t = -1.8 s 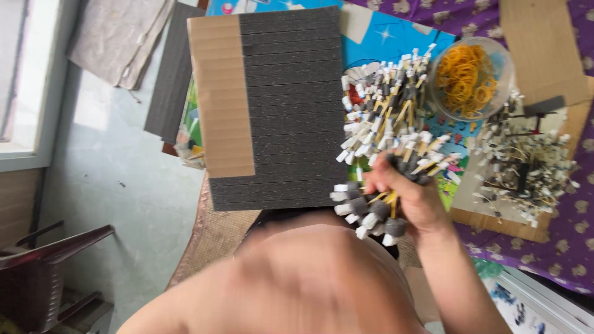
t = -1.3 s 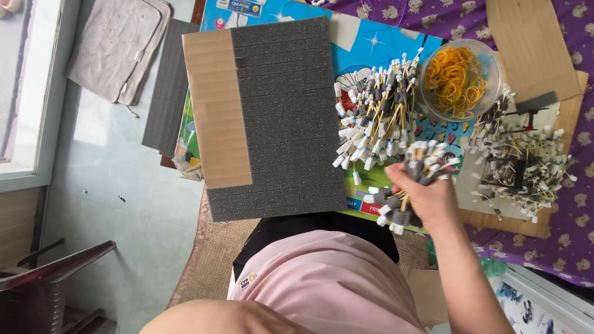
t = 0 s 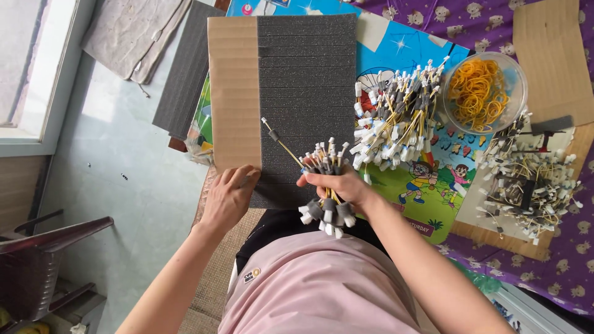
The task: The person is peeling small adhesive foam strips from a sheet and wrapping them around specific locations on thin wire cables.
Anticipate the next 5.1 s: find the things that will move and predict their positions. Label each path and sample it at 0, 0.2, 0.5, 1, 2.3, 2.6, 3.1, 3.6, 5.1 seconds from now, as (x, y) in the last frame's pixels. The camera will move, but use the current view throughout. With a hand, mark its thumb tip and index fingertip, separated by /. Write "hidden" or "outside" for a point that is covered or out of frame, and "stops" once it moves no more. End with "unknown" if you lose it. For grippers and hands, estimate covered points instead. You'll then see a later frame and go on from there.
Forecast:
bundle of foam-wrapped yellow cables: (329, 188) (329, 179) (330, 180) (330, 179) (361, 189) (360, 195) (370, 199) (371, 188) (377, 189)
yellow cable with white connectors: (291, 155) (297, 149) (297, 149) (297, 149) (307, 138) (304, 142) (304, 134) (307, 130) (310, 155)
small grey foam strip: hidden (242, 185) (234, 183) (202, 180) (318, 164) (326, 166) (311, 177) (317, 162) (335, 171)
left hand: (251, 189)/(257, 173) (250, 187)/(252, 178) (248, 184)/(248, 170) (224, 175)/(227, 167) (315, 170)/(311, 126) (323, 172)/(319, 126) (314, 174)/(297, 151) (300, 174)/(295, 175) (317, 194)/(325, 182)
right hand: (309, 176)/(305, 163) (310, 168)/(306, 167) (313, 167)/(309, 166) (314, 166)/(310, 167) (338, 166)/(336, 156) (337, 176)/(337, 162) (339, 174)/(345, 165) (351, 161)/(350, 153) (355, 165)/(350, 172)

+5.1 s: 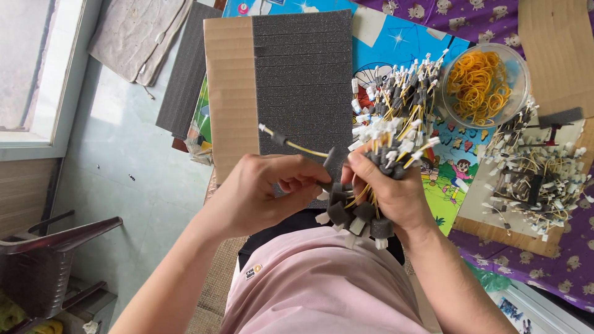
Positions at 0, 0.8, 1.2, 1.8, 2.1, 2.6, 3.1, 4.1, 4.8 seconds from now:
bundle of foam-wrapped yellow cables: (377, 184) (372, 196) (372, 193) (345, 185) (328, 180) (326, 175) (328, 175) (375, 178) (403, 197)
yellow cable with white connectors: (308, 150) (289, 172) (284, 173) hidden hidden hidden hidden hidden hidden
small grey foam strip: (332, 165) (326, 172) (321, 172) hidden hidden hidden hidden hidden hidden
small grey foam strip: hidden hidden hidden hidden hidden (233, 198) (235, 201) (248, 162) (334, 175)
left hand: (315, 189)/(323, 176) (323, 191)/(337, 148) (317, 180)/(324, 158) (301, 202)/(295, 204) (261, 204)/(253, 180) (256, 198)/(244, 196) (255, 202)/(243, 194) (248, 155)/(240, 117) (326, 182)/(337, 166)
right hand: (354, 160)/(350, 167) (345, 178)/(347, 169) (343, 170)/(344, 164) (325, 171)/(319, 170) (313, 165)/(315, 167) (312, 159)/(313, 158) (314, 158)/(313, 158) (359, 155)/(370, 162) (377, 182)/(376, 177)

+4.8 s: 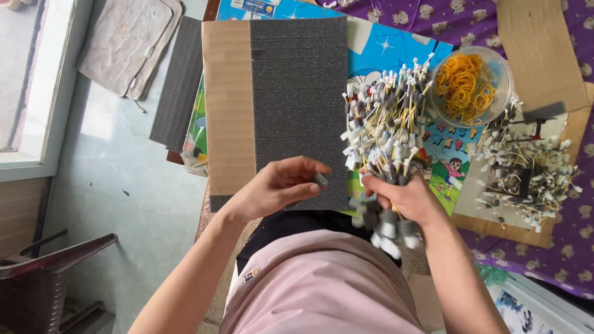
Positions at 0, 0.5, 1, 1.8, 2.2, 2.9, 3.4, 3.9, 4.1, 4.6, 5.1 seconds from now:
bundle of foam-wrapped yellow cables: (390, 197) (374, 233) (455, 216) (379, 205) (360, 185) (367, 185) (358, 206) (356, 213) (356, 214) (364, 216) (368, 207)
yellow cable with white connectors: hidden (331, 207) (380, 189) (331, 196) (316, 181) (321, 153) (296, 156) (297, 158) (294, 159) (278, 199) (299, 203)
yellow cable with white connectors: hidden hidden (332, 131) (303, 143) (282, 145) (279, 175) stops
small grey foam strip: (320, 178) (317, 175) hidden hidden hidden (257, 184) (314, 181) (313, 183) (313, 185) (293, 181) (314, 196)
left hand: (312, 186)/(323, 170) (336, 186)/(343, 142) (326, 140)/(325, 136) (304, 153)/(305, 124) (285, 156)/(286, 146) (264, 159)/(266, 126) (316, 188)/(305, 153) (316, 187)/(298, 161) (316, 186)/(294, 175) (296, 181)/(299, 170) (298, 193)/(310, 161)
right hand: (364, 184)/(362, 178) (354, 232)/(344, 216) (439, 195)/(429, 182) (369, 183)/(349, 166) (347, 166)/(326, 153) (367, 159)/(354, 161) (346, 179)/(339, 170) (337, 187)/(334, 179) (339, 188)/(331, 181) (344, 189)/(334, 194) (334, 188)/(340, 190)

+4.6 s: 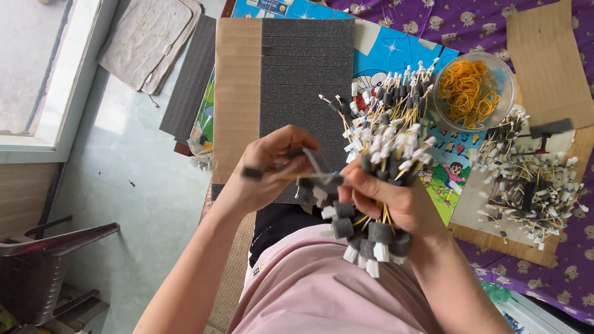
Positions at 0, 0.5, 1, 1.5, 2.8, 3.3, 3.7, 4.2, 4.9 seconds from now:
bundle of foam-wrapped yellow cables: (381, 197) (384, 190) (390, 177) (395, 183) (380, 187) (376, 189) (378, 180) (369, 190) (351, 181)
yellow cable with white connectors: (295, 175) (314, 183) (318, 136) (307, 139) (288, 179) (293, 186) (302, 146) hidden hidden
yellow cable with white connectors: (297, 154) (297, 154) (297, 154) (297, 154) (297, 154) (297, 154) (297, 154) (297, 154) (293, 169)
small grey foam strip: (310, 161) (332, 171) (345, 152) (342, 147) (329, 169) (331, 170) hidden hidden hidden
left hand: (313, 160)/(316, 150) (317, 167)/(330, 137) (332, 187)/(342, 171) (330, 184)/(340, 145) (328, 167)/(348, 141) (342, 186)/(348, 147) (319, 173)/(318, 168) (337, 203)/(322, 204) (302, 155)/(289, 157)
right hand: (361, 168)/(350, 174) (350, 170)/(356, 174) (369, 141)/(368, 145) (374, 153)/(364, 153) (350, 164)/(352, 160) (352, 155)/(350, 162) (358, 149)/(352, 137) (341, 171)/(338, 164) (327, 162)/(323, 157)

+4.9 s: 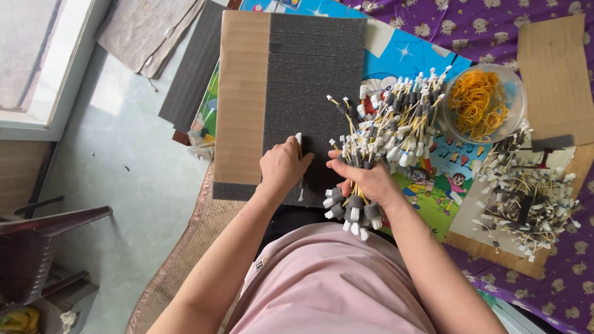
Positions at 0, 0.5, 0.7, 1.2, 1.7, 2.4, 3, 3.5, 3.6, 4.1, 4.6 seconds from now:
bundle of foam-wrapped yellow cables: (358, 184) (350, 174) (349, 173) (325, 187) (327, 184) (323, 172) (324, 175) (325, 187) (325, 190) (327, 192) (340, 194)
yellow cable with white connectors: (301, 167) (300, 166) (300, 161) (281, 187) (280, 173) (282, 154) (281, 162) (267, 149) (269, 149) (276, 142) (276, 154)
small grey foam strip: hidden hidden hidden hidden hidden hidden (124, 158) (286, 163) (289, 164) (288, 166) (283, 163)
left hand: (309, 154)/(296, 155) (302, 156)/(293, 158) (301, 162)/(297, 162) (253, 185)/(252, 171) (252, 201)/(249, 184) (247, 184)/(249, 166) (74, 154)/(106, 152) (279, 165)/(274, 129) (285, 164)/(277, 128) (292, 160)/(275, 146) (283, 172)/(279, 168)
right hand: (336, 163)/(331, 158) (330, 147)/(324, 142) (328, 150)/(322, 146) (305, 177)/(301, 180) (310, 169)/(307, 169) (312, 151)/(309, 153) (311, 154)/(306, 159) (304, 168)/(303, 169) (306, 168)/(304, 170) (304, 172)/(306, 173) (327, 161)/(319, 161)

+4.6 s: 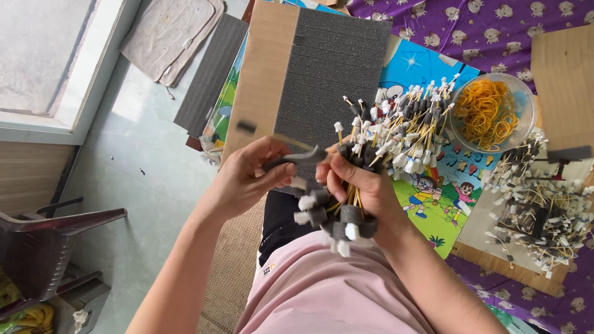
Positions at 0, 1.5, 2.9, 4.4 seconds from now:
bundle of foam-wrapped yellow cables: (349, 190) (365, 188) (356, 194) (341, 190)
yellow cable with white connectors: (290, 141) (292, 129) (308, 169) hidden
small grey foam strip: (292, 159) (320, 147) (314, 206) hidden
small grey foam strip: (229, 177) (229, 177) (229, 177) (120, 174)
left hand: (293, 167)/(289, 164) (316, 182)/(321, 153) (312, 193)/(302, 202) (79, 170)/(102, 166)
right hand: (337, 157)/(328, 157) (344, 161)/(341, 153) (334, 166)/(322, 151) (325, 171)/(323, 172)

